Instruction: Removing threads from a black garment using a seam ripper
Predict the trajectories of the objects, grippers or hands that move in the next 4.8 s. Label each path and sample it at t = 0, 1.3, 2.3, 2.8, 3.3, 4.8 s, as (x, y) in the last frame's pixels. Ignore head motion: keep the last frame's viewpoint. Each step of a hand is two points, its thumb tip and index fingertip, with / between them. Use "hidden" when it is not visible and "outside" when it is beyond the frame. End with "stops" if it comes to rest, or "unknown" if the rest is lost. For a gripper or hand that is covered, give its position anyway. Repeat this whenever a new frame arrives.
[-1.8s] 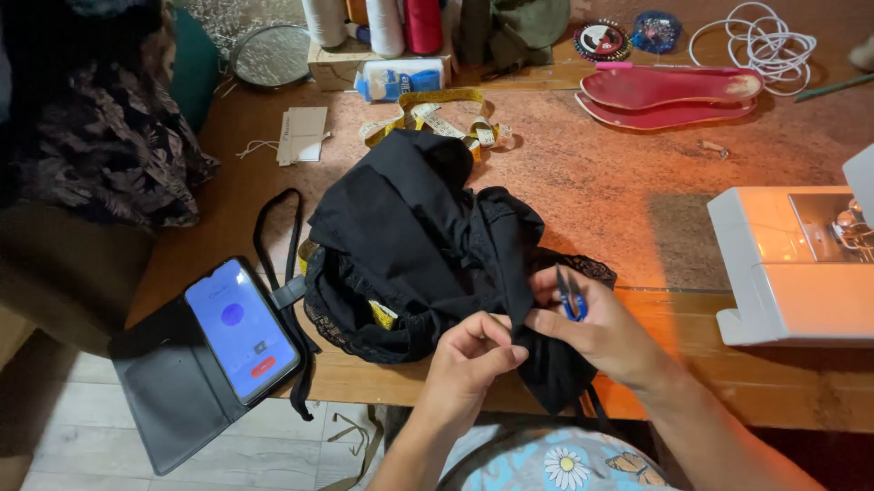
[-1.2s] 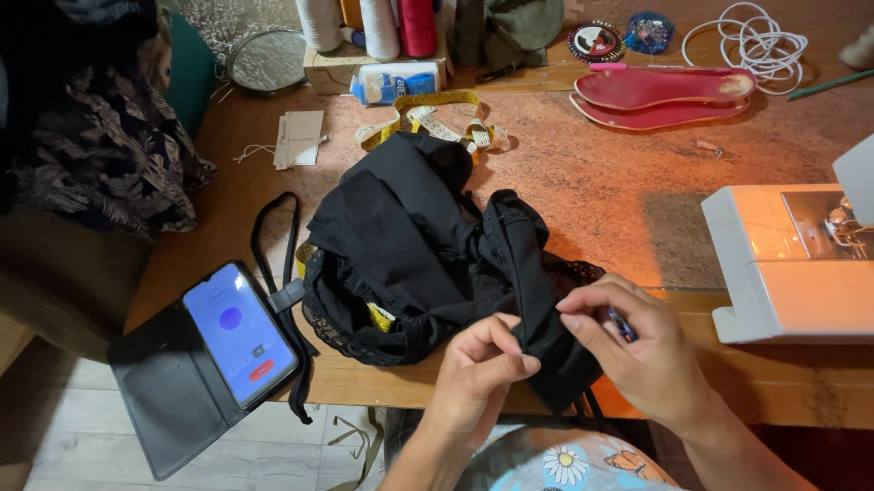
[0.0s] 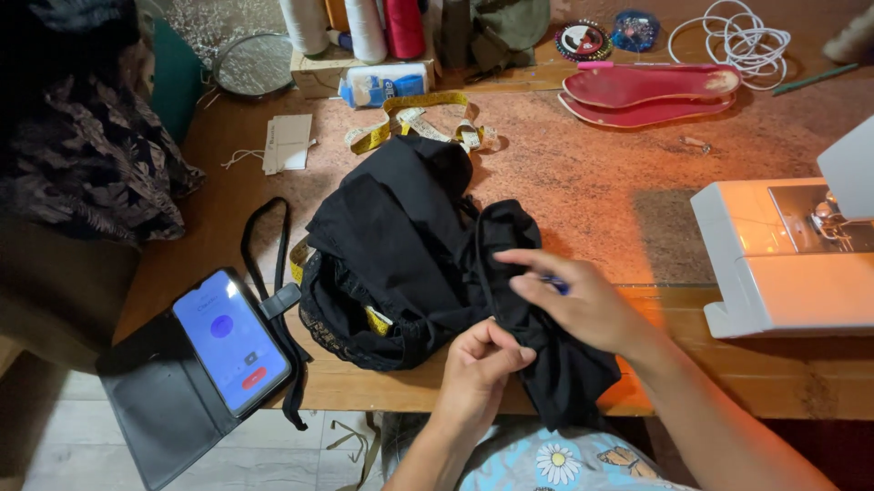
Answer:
blue-handled thread snips: (553, 284) (581, 368) (596, 377) (596, 384) (617, 379) (573, 381)
left hand: (532, 354)/(510, 355) (538, 350)/(529, 353) (538, 342)/(526, 343) (543, 359)/(531, 365) (535, 348)/(526, 346) (536, 350)/(527, 346)
right hand: (517, 286)/(496, 263) (553, 360)/(537, 333) (566, 389)/(579, 393) (553, 387)/(548, 325) (592, 376)/(575, 361) (568, 349)/(548, 388)

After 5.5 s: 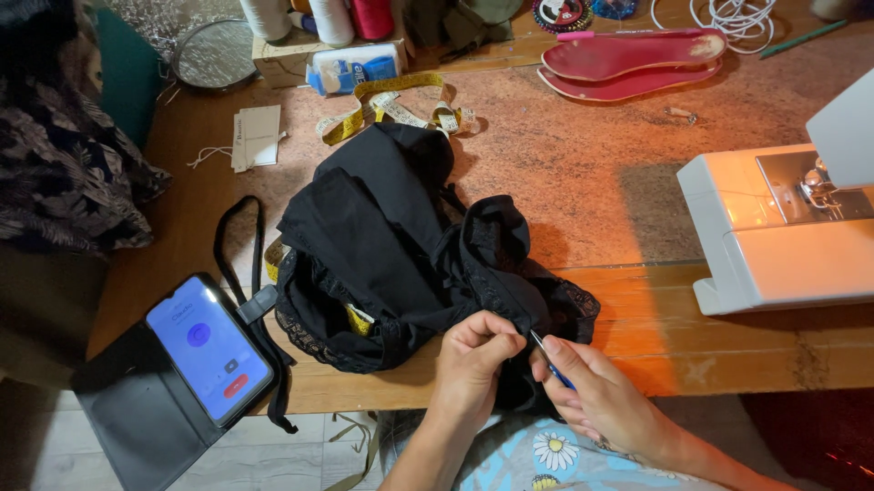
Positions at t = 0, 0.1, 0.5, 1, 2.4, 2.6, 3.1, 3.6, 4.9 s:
blue-handled thread snips: (554, 366) (553, 365) (557, 365) (555, 368) (556, 365) (558, 360) (598, 323) (570, 331) (616, 318)
right hand: (546, 338)/(538, 378) (547, 338)/(537, 378) (554, 335)/(537, 375) (549, 338)/(532, 379) (551, 335)/(538, 376) (556, 331)/(539, 369) (558, 331)/(566, 310) (536, 331)/(542, 334) (591, 324)/(571, 311)

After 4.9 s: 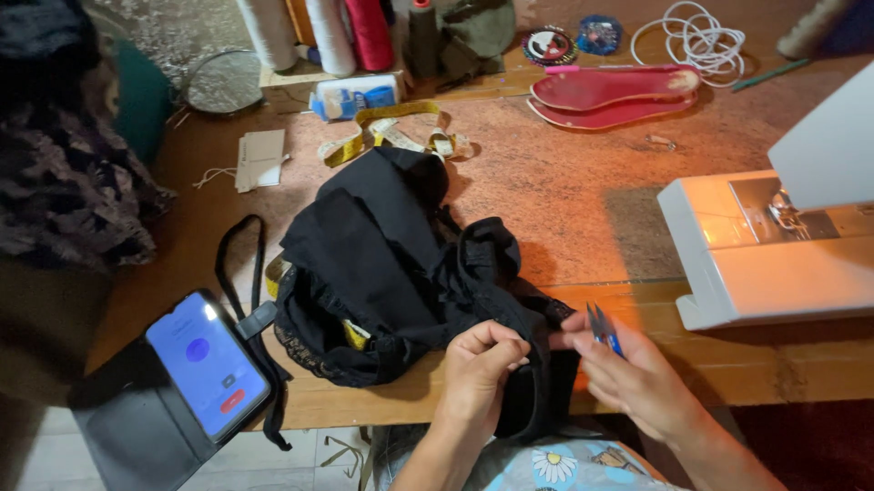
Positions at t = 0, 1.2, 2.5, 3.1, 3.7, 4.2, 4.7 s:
blue-handled thread snips: (605, 333) (577, 369) (541, 343) (539, 338) (581, 324) (570, 306) (567, 326)
left hand: (527, 345)/(518, 346) (525, 335)/(517, 335) (527, 334)/(521, 334) (525, 331)/(520, 328) (518, 333)/(513, 330) (517, 333)/(514, 332) (537, 342)/(527, 338)
right hand: (581, 339)/(562, 327) (572, 346)/(546, 371) (551, 354)/(543, 367) (546, 350)/(548, 363) (561, 321)/(551, 328) (544, 316)/(550, 315) (538, 338)/(553, 342)

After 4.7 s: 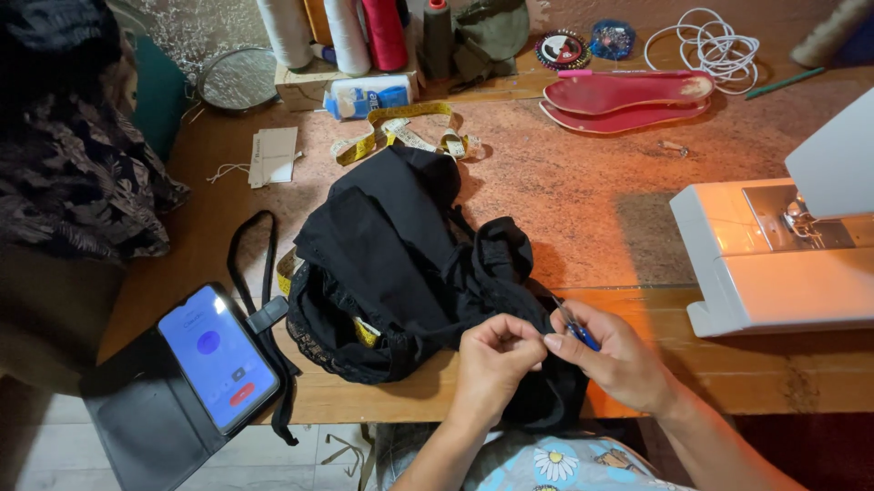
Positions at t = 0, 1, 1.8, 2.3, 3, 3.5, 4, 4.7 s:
blue-handled thread snips: (578, 329) (592, 362) (588, 364) (584, 361) (565, 343) (559, 334) stops
right hand: (548, 340)/(562, 345) (565, 369)/(561, 325) (585, 337)/(560, 369) (580, 333)/(557, 366) (575, 342)/(555, 369) (568, 345)/(559, 361) stops

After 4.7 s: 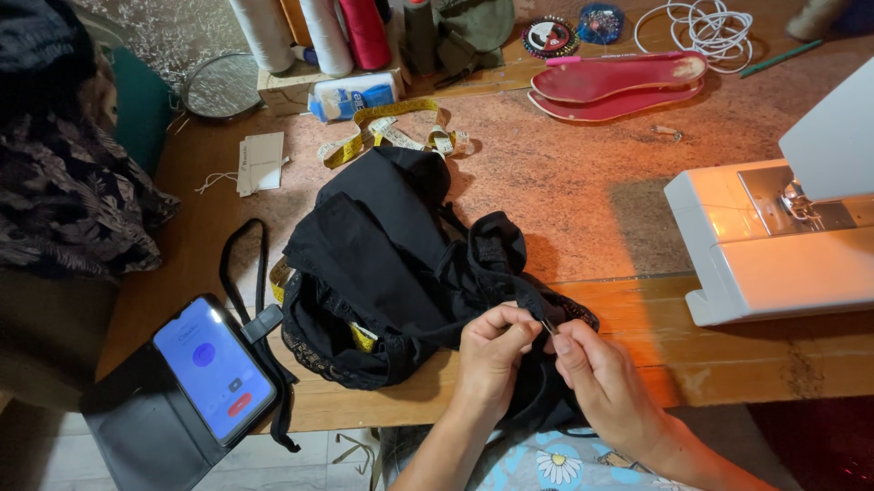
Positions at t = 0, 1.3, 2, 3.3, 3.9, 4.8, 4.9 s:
blue-handled thread snips: (553, 330) (553, 326) (576, 357) (552, 324) (551, 321) (561, 323) (559, 322)
left hand: (538, 324)/(531, 322) (539, 325)/(533, 322) (529, 328)/(522, 324) (535, 325)/(528, 323) (536, 327)/(526, 322) (517, 331)/(504, 336) (522, 330)/(506, 331)
right hand: (560, 340)/(555, 358) (559, 340)/(560, 347) (571, 327)/(557, 365) (562, 328)/(550, 356) (556, 331)/(554, 345) (535, 327)/(530, 316) (535, 327)/(530, 316)

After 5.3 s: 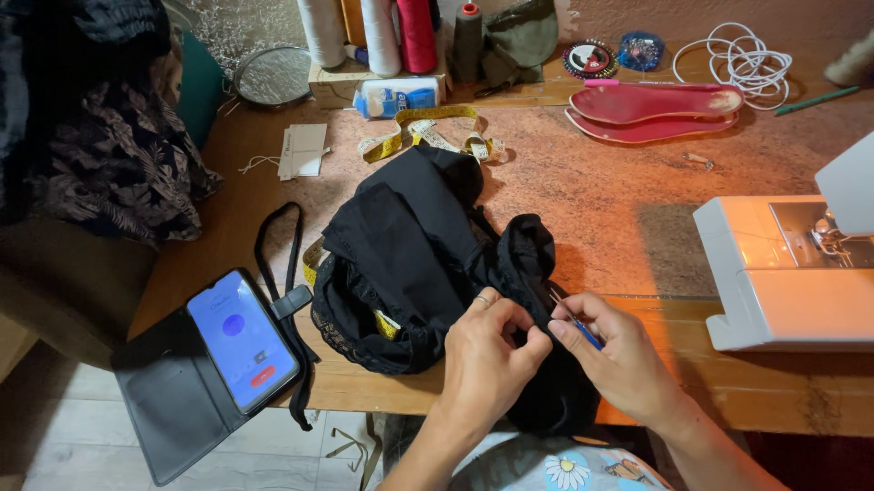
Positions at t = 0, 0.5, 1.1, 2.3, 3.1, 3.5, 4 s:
blue-handled thread snips: (579, 325) (579, 326) (592, 301) (595, 368) (583, 356) (562, 328) (559, 325)
left hand: (537, 331)/(526, 334) (526, 340)/(523, 342) (516, 340)/(512, 336) (547, 327)/(540, 325) stops
right hand: (556, 325)/(556, 320) (555, 326)/(557, 324) (554, 308)/(567, 306) (586, 337)/(569, 369) (580, 327)/(562, 358) (565, 341)/(563, 355) (563, 338)/(565, 345)

